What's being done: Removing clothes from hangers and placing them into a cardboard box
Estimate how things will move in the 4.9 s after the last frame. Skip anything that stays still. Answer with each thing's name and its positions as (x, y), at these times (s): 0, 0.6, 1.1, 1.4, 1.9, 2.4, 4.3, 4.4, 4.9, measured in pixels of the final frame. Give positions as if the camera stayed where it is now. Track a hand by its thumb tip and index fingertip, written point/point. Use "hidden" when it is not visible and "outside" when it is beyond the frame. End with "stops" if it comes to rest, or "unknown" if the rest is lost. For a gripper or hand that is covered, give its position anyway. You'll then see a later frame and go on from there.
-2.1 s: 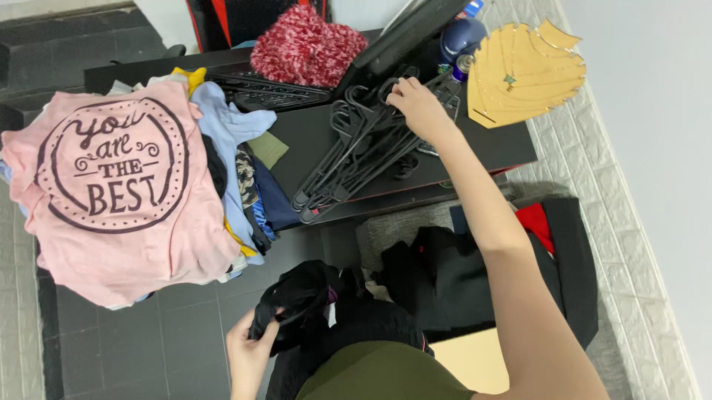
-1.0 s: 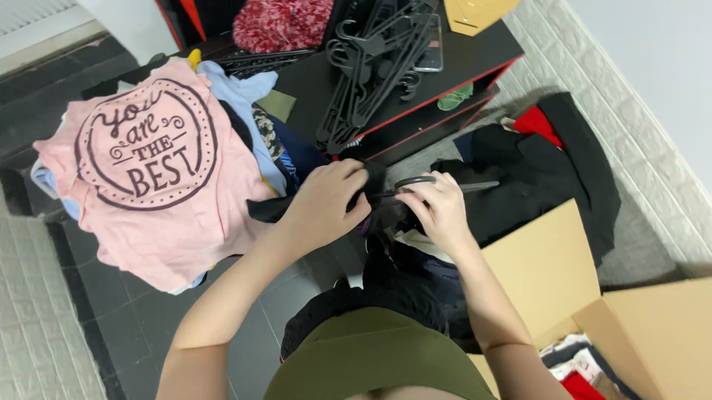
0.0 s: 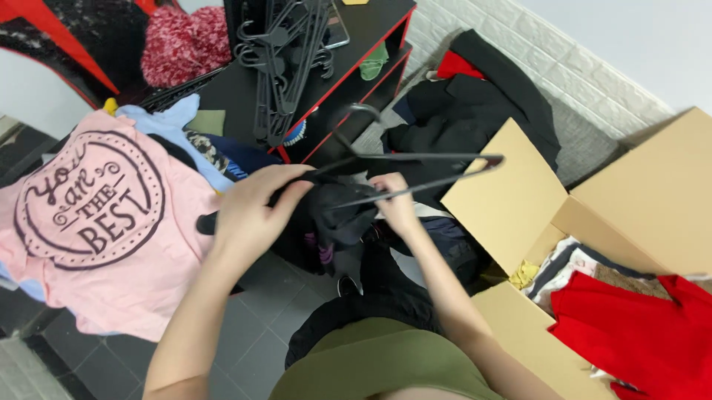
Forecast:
black top with purple lettering: (328, 222) (368, 217) (390, 229) (397, 238) (430, 227) (528, 250) (683, 335) (681, 329) (698, 315)
black plastic hanger: (362, 169) (354, 179) (393, 180) (410, 183) (443, 196) (514, 213) outside outside hidden
left hand: (308, 179)/(310, 168) (313, 184)/(311, 179) (339, 185)/(338, 189) (334, 185)/(337, 174) (348, 184)/(347, 177) (426, 176)/(426, 178) (487, 306)/(483, 302) (504, 308)/(505, 307) (477, 278)/(481, 277)
right hand: (374, 194)/(370, 181) (489, 188)/(487, 164) (451, 192)/(439, 169) (463, 181)/(456, 177) (511, 204)/(510, 196) (604, 277)/(601, 276) outside outside (579, 250)/(577, 254)

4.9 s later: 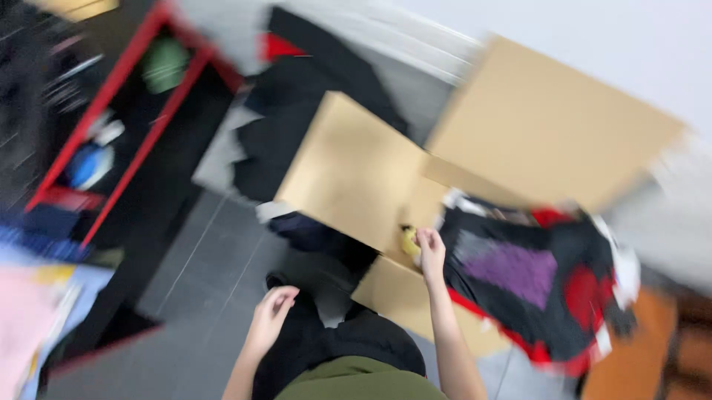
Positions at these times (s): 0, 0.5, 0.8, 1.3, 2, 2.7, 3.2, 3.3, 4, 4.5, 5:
pink slogan tank top: (20, 328) (20, 328) outside outside outside outside outside outside outside (14, 280) outside
black plastic hanger: hidden hidden hidden hidden hidden hidden hidden hidden hidden (54, 97) outside
left hand: (291, 299)/(299, 295) outside outside outside outside outside outside outside outside outside/(2, 300) outside
right hand: (419, 231)/(418, 235) (251, 223)/(252, 224) (170, 249)/(172, 251) outside outside outside outside outside (6, 110)/outside (32, 71)/(15, 77) outside

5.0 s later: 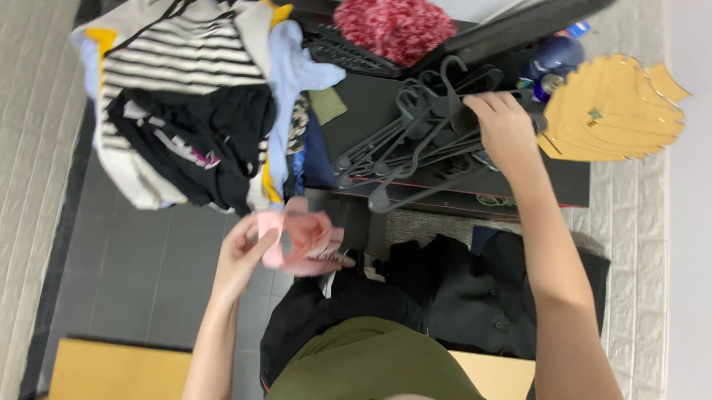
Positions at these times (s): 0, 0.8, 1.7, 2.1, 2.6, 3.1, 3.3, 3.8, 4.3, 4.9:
pink slogan tank top: (303, 239) (222, 253) (87, 332) (28, 350) (150, 286) (174, 278) (175, 284) (133, 309) (194, 336) outside
black plastic hanger: (451, 133) (382, 192) (199, 283) (145, 272) (99, 256) (135, 238) (143, 247) (127, 266) (214, 311) outside
left hand: (275, 231)/(271, 212) (223, 250)/(216, 213) (88, 310)/(86, 285) (13, 301)/(10, 290) outside (19, 280)/(18, 277) (37, 274)/(34, 270) (40, 276)/(39, 271) (133, 263)/(142, 253) (297, 358)/(317, 342)
right hand: (480, 109)/(467, 99) (413, 169)/(395, 148) (249, 262)/(231, 256) (194, 270)/(197, 259) (271, 242)/(268, 231) (305, 228)/(303, 227) (281, 237)/(281, 234) (225, 276)/(225, 266) outside/(299, 395) outside

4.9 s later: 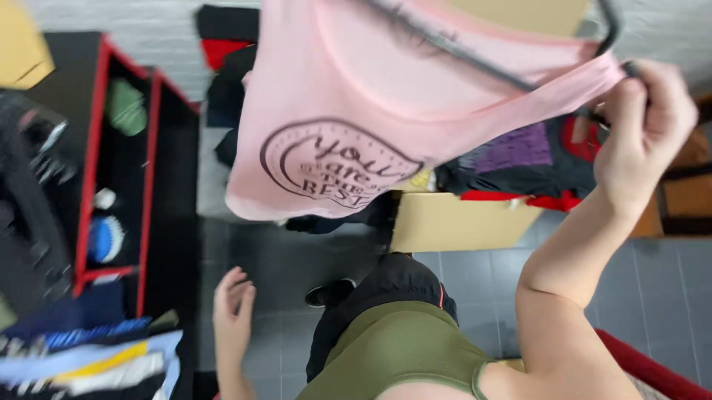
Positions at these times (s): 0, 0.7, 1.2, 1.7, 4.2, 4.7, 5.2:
pink slogan tank top: (356, 128) (595, 45) (663, 25) (570, 95) hidden hidden hidden
black plastic hanger: (478, 44) outside (524, 49) (597, 105) hidden hidden hidden
left hand: (249, 290)/(239, 272) (422, 232)/(416, 224) (424, 216)/(419, 212) (445, 212)/(440, 210) outside outside outside
right hand: (634, 75)/(613, 79) (678, 66)/(669, 62) (558, 120)/(551, 117) (604, 154)/(598, 153) outside outside outside

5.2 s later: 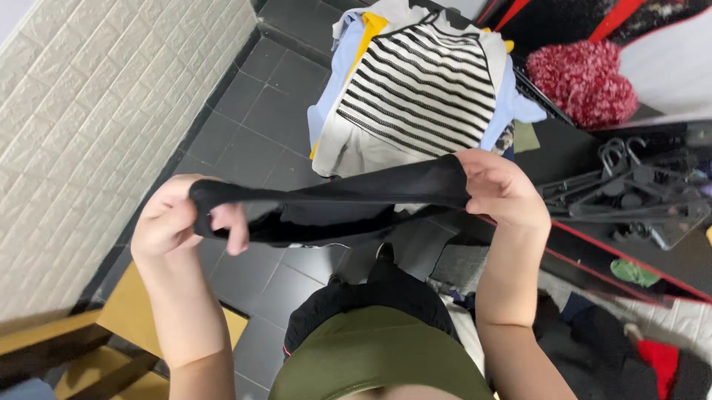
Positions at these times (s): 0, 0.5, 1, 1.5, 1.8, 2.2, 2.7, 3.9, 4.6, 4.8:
black Mickey Mouse tank top: (334, 211) (380, 257) (469, 281) (508, 251) (537, 247) (576, 252) (576, 227) (420, 272) (451, 275) (464, 284)
black plastic hanger: hidden hidden hidden (623, 186) (616, 184) (641, 184) (669, 218) (571, 287) (453, 248) (478, 257)
left hand: (201, 203)/(237, 220) (318, 214)/(329, 224) (423, 253)/(428, 263) (452, 254)/(451, 256) (457, 250)/(442, 261) (493, 245)/(477, 260) (531, 230)/(545, 219) (446, 265)/(447, 247) (371, 236)/(372, 225) (381, 235)/(380, 226)
right hand: (458, 205)/(455, 152) (471, 262)/(478, 241) (541, 265)/(543, 256) (650, 186)/(647, 162) (637, 171)/(628, 160) (667, 174)/(659, 161) outside/(687, 198) (416, 236)/(415, 225) (538, 273)/(548, 262) (558, 275)/(597, 260)

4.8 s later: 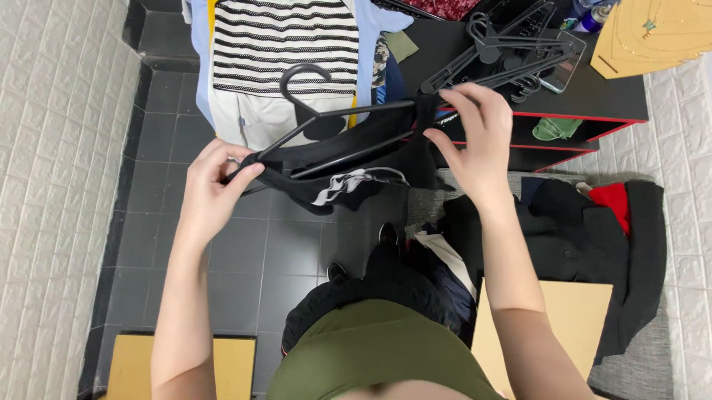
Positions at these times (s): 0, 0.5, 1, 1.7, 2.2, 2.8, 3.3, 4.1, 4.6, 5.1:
black Mickey Mouse tank top: (345, 172) (328, 190) (459, 225) outside outside outside outside outside hidden hidden
black and white striped halter top: (286, 47) (286, 47) (286, 47) (286, 47) (286, 47) (286, 47) (286, 47) (286, 47) (310, 23) (382, 176)
black plastic hanger: (328, 133) (343, 144) (488, 205) outside outside outside outside hidden hidden hidden
left hand: (261, 166)/(256, 158) (248, 154)/(250, 131) (381, 146)/(399, 138) (548, 366)/(547, 355) outside outside outside (333, 152)/(333, 137) (341, 71)/(346, 62) (395, 206)/(403, 195)
right hand: (423, 128)/(441, 96) (438, 168)/(434, 136) (570, 277)/(586, 259) outside outside outside outside (466, 300)/(466, 295) (425, 231)/(424, 226) (364, 147)/(364, 147)

